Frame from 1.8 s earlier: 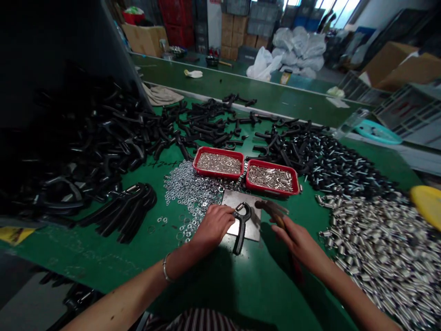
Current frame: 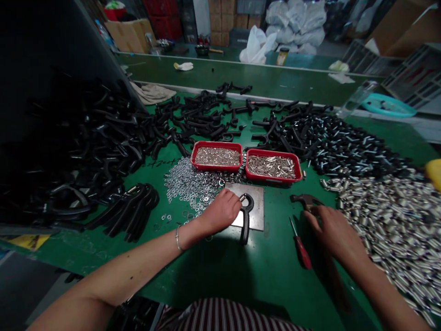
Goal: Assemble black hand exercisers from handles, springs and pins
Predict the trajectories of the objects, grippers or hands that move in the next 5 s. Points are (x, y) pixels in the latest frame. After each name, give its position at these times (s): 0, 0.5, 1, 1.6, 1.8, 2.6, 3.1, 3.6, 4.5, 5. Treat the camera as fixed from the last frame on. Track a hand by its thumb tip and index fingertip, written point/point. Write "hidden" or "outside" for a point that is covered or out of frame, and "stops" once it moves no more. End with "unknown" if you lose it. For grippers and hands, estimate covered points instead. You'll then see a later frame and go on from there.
left hand: (240, 207)/(238, 208) (241, 206)/(240, 207) (241, 201)/(239, 202) (235, 214)/(235, 214) (235, 213)/(234, 215) (229, 203)/(229, 203) (244, 204)/(241, 204) (242, 205)/(241, 206) (211, 154)/(213, 155) (239, 218)/(237, 201)
right hand: (305, 215)/(309, 215) (277, 220)/(276, 222) (309, 226)/(306, 225) (241, 203)/(243, 204) (241, 203)/(244, 206) (251, 193)/(251, 197) (252, 181)/(250, 183) (225, 159)/(226, 160) (256, 189)/(259, 191) (248, 206)/(250, 208)

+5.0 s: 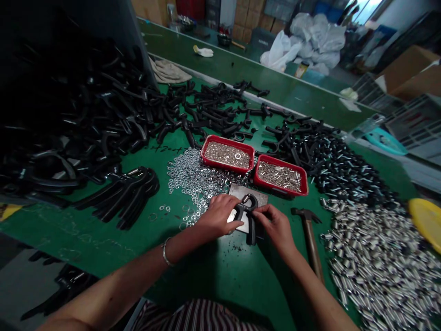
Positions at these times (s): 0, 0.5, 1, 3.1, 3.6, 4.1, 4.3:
black hand exerciser: (247, 213) (243, 213) (246, 213) (244, 219) (85, 195) hidden hidden
left hand: (243, 223)/(243, 206) (242, 223)/(240, 205) (242, 223)/(240, 205) (240, 224)/(237, 220) (88, 189)/(92, 187) (98, 182)/(113, 201) (104, 187)/(125, 203)
right hand: (255, 212)/(256, 215) (249, 210)/(245, 210) (282, 220)/(281, 212) unknown

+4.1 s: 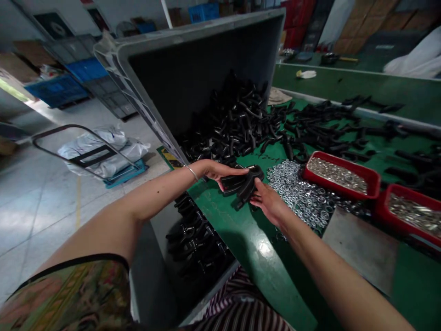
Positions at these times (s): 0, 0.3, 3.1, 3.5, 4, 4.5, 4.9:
stack of black hand exercisers: (243, 185) (245, 183) (186, 219) hidden hidden hidden hidden
left hand: (247, 172)/(242, 187) (252, 176)/(250, 191) (175, 212)/(173, 214) (260, 201)/(272, 198) (276, 195)/(277, 195) (376, 238)/(372, 236) (398, 259)/(397, 258)
right hand: (256, 178)/(251, 184) (254, 181)/(252, 177) (192, 268)/(184, 262) (269, 293)/(258, 278) outside outside outside

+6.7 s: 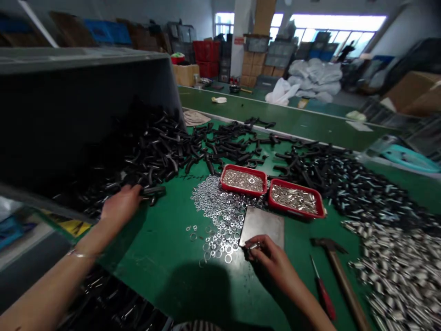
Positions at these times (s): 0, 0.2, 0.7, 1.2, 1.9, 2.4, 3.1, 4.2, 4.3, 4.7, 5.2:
black exerciser handle: (148, 193) (178, 196) (258, 234) (268, 252) (249, 221) (256, 231) (261, 237) (269, 243) (272, 252) (269, 256) (263, 247)
metal spring: (256, 246) (274, 238) (284, 228) (280, 231) (251, 206) (254, 212) (258, 215) (267, 216) (271, 223) (268, 228) (262, 224)
adjusting screw with black knob: hidden hidden hidden hidden hidden hidden hidden (297, 243) (294, 247) (283, 253) (270, 247)
left hand: (146, 197)/(145, 194) (179, 194)/(181, 187) (269, 222)/(267, 217) (282, 261)/(281, 244) (262, 211)/(257, 216) (263, 216)/(260, 219) (269, 217)/(268, 218) (277, 221)/(276, 228) (280, 226)/(278, 233) (280, 233)/(277, 236) (271, 230)/(266, 234)
right hand: (254, 249)/(252, 245) (273, 239)/(274, 236) (288, 228)/(288, 227) (280, 233)/(277, 234) (296, 224)/(294, 224) (267, 225)/(262, 226) (267, 237)/(264, 222) (307, 254)/(307, 246) (296, 257)/(294, 250) (283, 258)/(283, 255) (272, 249)/(265, 256)

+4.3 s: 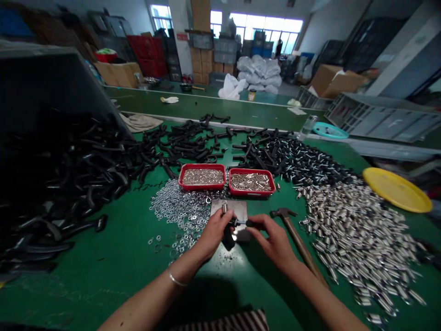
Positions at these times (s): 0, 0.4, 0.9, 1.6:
adjusting screw with black knob: (246, 223) (235, 231) (227, 230) (229, 225)
left hand: (231, 209)/(233, 216) (230, 215)/(230, 218) (225, 215)/(223, 220) (222, 211)/(222, 217)
right hand: (247, 231)/(246, 226) (235, 236)/(237, 233) (226, 232)/(226, 240) (226, 230)/(228, 230)

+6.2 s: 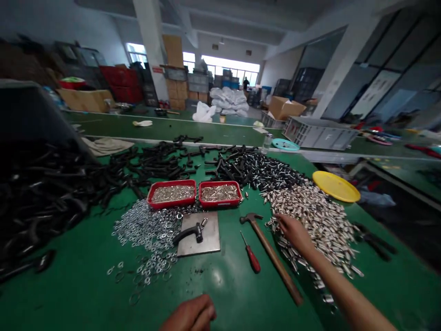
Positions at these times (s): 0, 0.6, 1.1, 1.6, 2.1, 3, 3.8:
wooden-handled claw hammer: (269, 251) (269, 251) (269, 251) (269, 251) (269, 251) (264, 241) (237, 238)
right hand: (282, 216)/(278, 213) (236, 217)/(233, 213) (221, 269)/(214, 267) unknown

